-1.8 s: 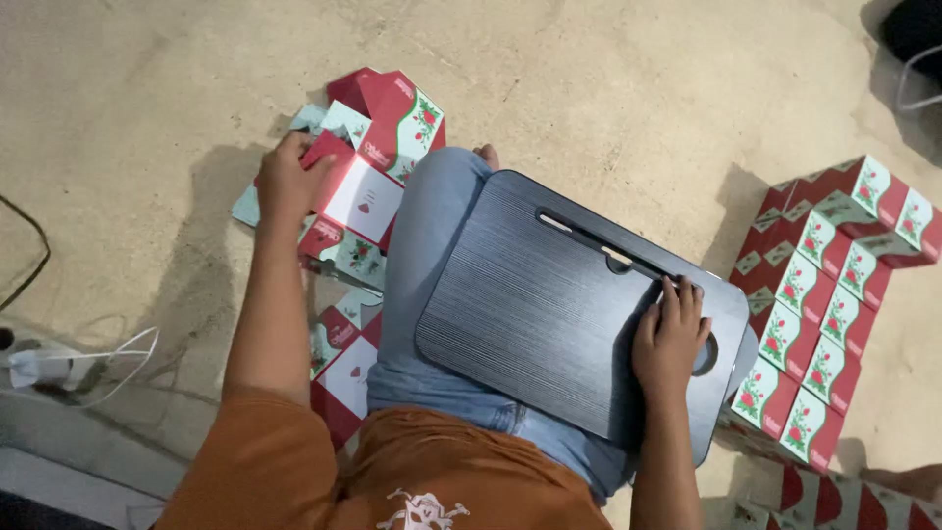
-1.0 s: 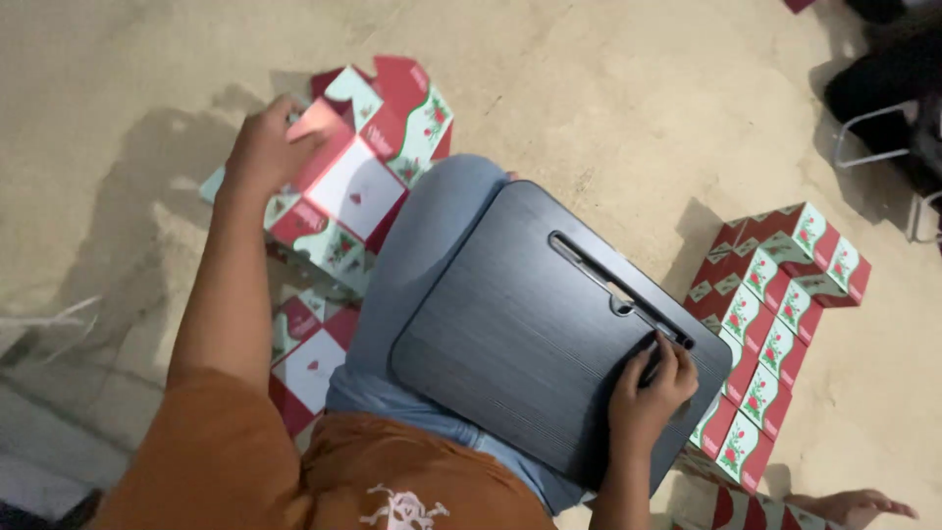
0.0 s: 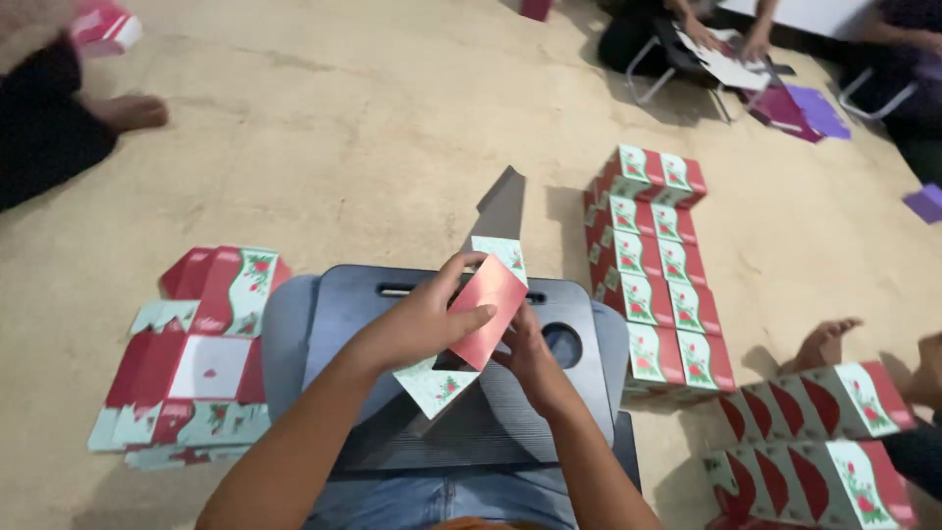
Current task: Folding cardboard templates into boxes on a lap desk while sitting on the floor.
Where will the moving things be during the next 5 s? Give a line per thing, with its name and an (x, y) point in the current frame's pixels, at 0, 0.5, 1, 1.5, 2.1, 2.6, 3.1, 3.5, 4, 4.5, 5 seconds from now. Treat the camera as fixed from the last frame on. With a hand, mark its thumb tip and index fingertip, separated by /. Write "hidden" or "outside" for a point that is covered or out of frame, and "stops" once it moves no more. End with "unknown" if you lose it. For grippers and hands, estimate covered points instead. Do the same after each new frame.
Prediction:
red and mint floral cardboard box template: (474, 312) (493, 319) (478, 310) (474, 315) (475, 317) (476, 318) (442, 314) (421, 340) stops
left hand: (491, 320)/(491, 262) (544, 343)/(537, 286) (495, 344)/(508, 305) (497, 348)/(500, 303) (499, 350)/(500, 305) (499, 350)/(501, 306) (484, 349)/(467, 304) (490, 340)/(498, 295) (498, 344)/(512, 329) stops
right hand: (532, 325)/(508, 278) (521, 300)/(516, 280) (508, 317)/(515, 292) (506, 311)/(518, 306) (508, 312)/(517, 307) (512, 318)/(524, 313) (551, 344)/(556, 322) (542, 336)/(535, 328) (514, 310)/(538, 297) (524, 321)/(540, 303) (542, 321)/(550, 303)

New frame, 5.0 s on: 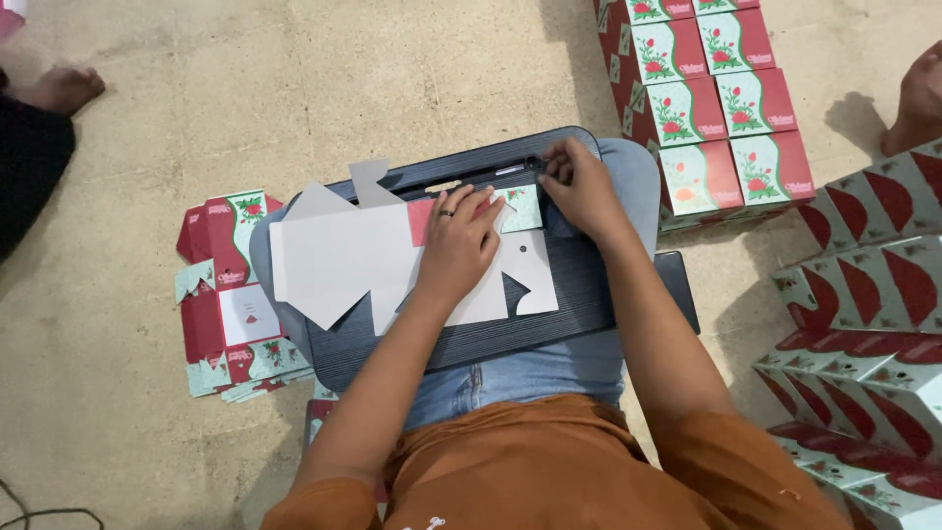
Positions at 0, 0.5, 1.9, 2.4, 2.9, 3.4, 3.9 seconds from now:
red and mint floral cardboard box template: (409, 250) (408, 249) (405, 253) (405, 251) (400, 251) (425, 243) (423, 237)
left hand: (489, 226)/(503, 200) (507, 231)/(503, 199) (508, 231)/(511, 203) (512, 228)/(519, 212) (482, 215)/(488, 187) (480, 248)/(475, 211) (463, 209)/(463, 208)
right hand: (541, 182)/(546, 159) (547, 198)/(544, 174) (528, 254)/(551, 193) (516, 254)/(536, 215) (516, 248)/(540, 208) (543, 185)/(548, 146) (548, 251)/(538, 213)

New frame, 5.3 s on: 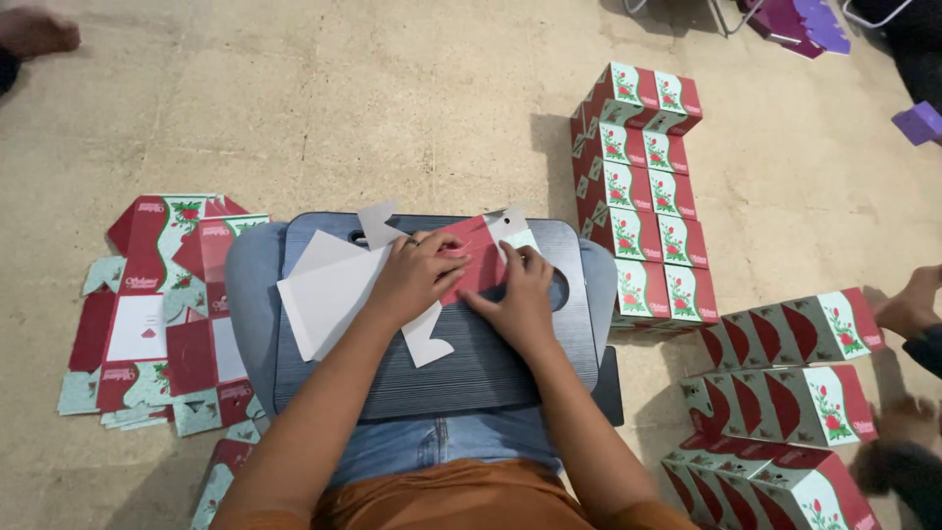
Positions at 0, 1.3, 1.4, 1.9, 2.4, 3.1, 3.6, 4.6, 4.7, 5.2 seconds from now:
red and mint floral cardboard box template: (412, 280) (430, 283) (425, 286) (427, 284) (442, 274) (454, 277) (458, 275) (472, 276) (469, 276) (463, 277)
left hand: (463, 275)/(465, 265) (478, 273)/(484, 263) (476, 273)/(484, 262) (459, 259)/(469, 246) (411, 239)/(391, 193) (417, 276)/(407, 250) (420, 279)/(416, 259) (432, 282)/(474, 232) (449, 275)/(477, 232) (444, 264)/(468, 251)
right hand: (461, 298)/(501, 245) (505, 278)/(526, 233) (504, 277)/(518, 240) (503, 278)/(523, 237) (517, 258)/(524, 247) (410, 257)/(447, 225) (434, 246)/(456, 220) (559, 282)/(558, 265) (537, 288)/(548, 291) (487, 303)/(499, 277)

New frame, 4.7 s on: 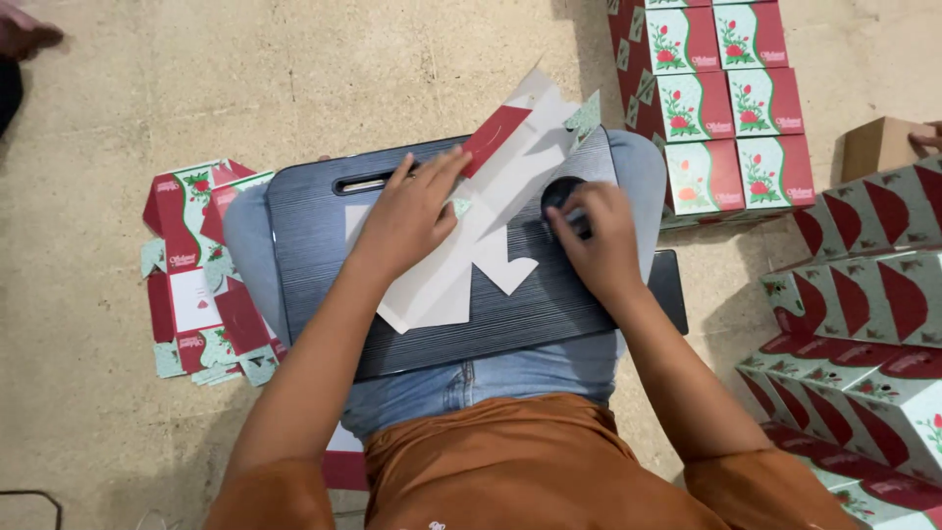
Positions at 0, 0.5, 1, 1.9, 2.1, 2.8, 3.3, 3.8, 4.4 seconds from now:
red and mint floral cardboard box template: (471, 209) (464, 211) (462, 211) (461, 206) (463, 209) (492, 171) (519, 143) (525, 141) (529, 144)
left hand: (449, 211)/(470, 155) (440, 200)/(464, 179) (471, 231)/(464, 185) (461, 211)/(468, 172) (462, 215)/(470, 178) (461, 222)/(457, 183) (472, 232)/(477, 223) (460, 234)/(476, 223) (465, 229)/(478, 218)
right hand: (552, 210)/(565, 213) (496, 236)/(506, 204) (468, 245)/(493, 196) (464, 256)/(493, 195) (478, 240)/(493, 194) (482, 258)/(487, 213) (490, 228)/(502, 177) (480, 225)/(510, 154) (472, 238)/(521, 144)

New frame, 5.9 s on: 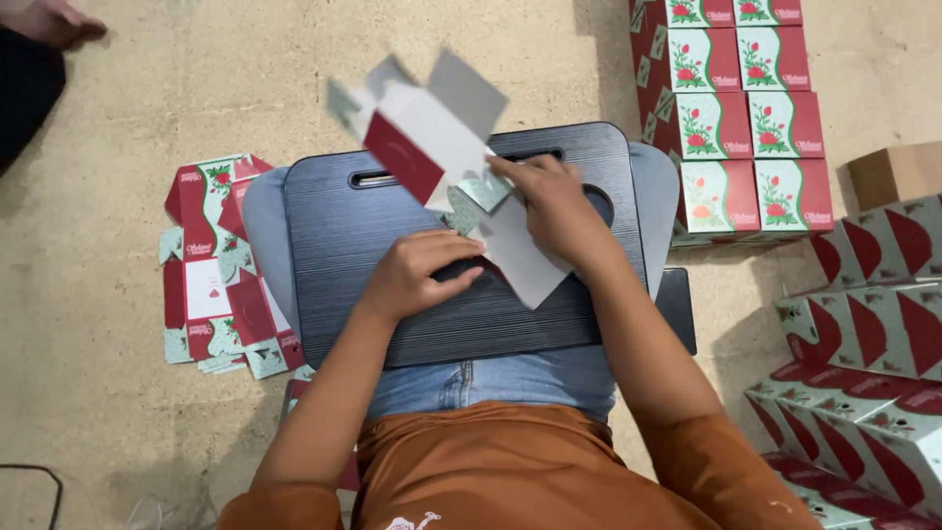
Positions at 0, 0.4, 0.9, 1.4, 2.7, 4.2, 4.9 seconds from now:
red and mint floral cardboard box template: (456, 180) (412, 197) (419, 193) (394, 226) (406, 220) (390, 234) (392, 240)
left hand: (481, 270)/(486, 253) (483, 252)/(483, 242) (495, 237)/(500, 222) (486, 219)/(496, 192) (488, 220)/(470, 185) (512, 247)/(514, 164) (515, 272)/(521, 204)
right hand: (534, 198)/(491, 163) (502, 171)/(461, 154) (522, 236)/(555, 180) (493, 230)/(528, 151) (554, 203)/(559, 143) (522, 205)/(519, 172) (530, 189)/(542, 192)

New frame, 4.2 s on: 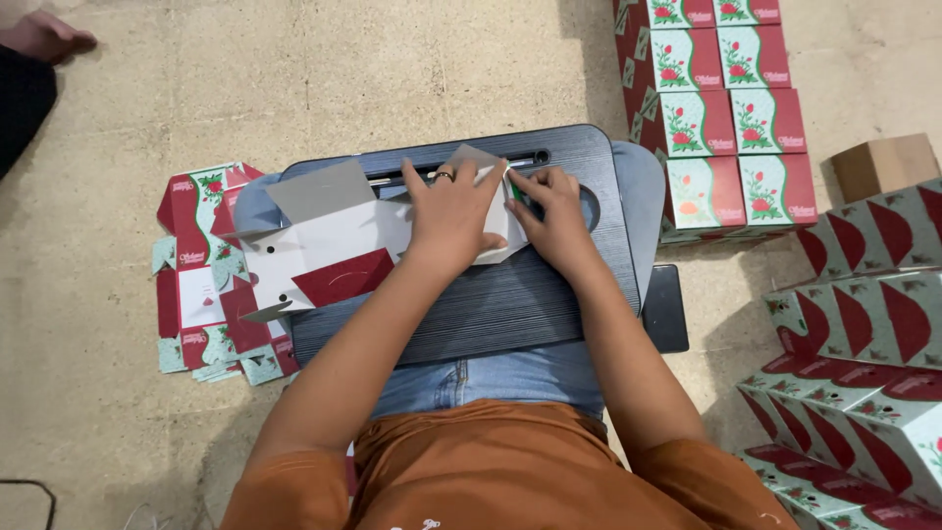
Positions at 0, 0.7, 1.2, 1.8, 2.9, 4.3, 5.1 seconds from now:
red and mint floral cardboard box template: (380, 236) (382, 241) (384, 241) (435, 233) (473, 129) (481, 114) (493, 112)
left hand: (501, 246)/(500, 164) (505, 270)/(509, 203) (505, 270)/(510, 201) (557, 244)/(554, 151) (430, 187)/(426, 156) (411, 154)/(409, 139) (433, 159)/(432, 151)
right hand: (510, 204)/(506, 171) (518, 188)/(529, 191) (533, 261)/(543, 259) (559, 194)/(564, 169) (539, 130)/(580, 96) (536, 147)/(557, 114) (496, 158)/(504, 131)

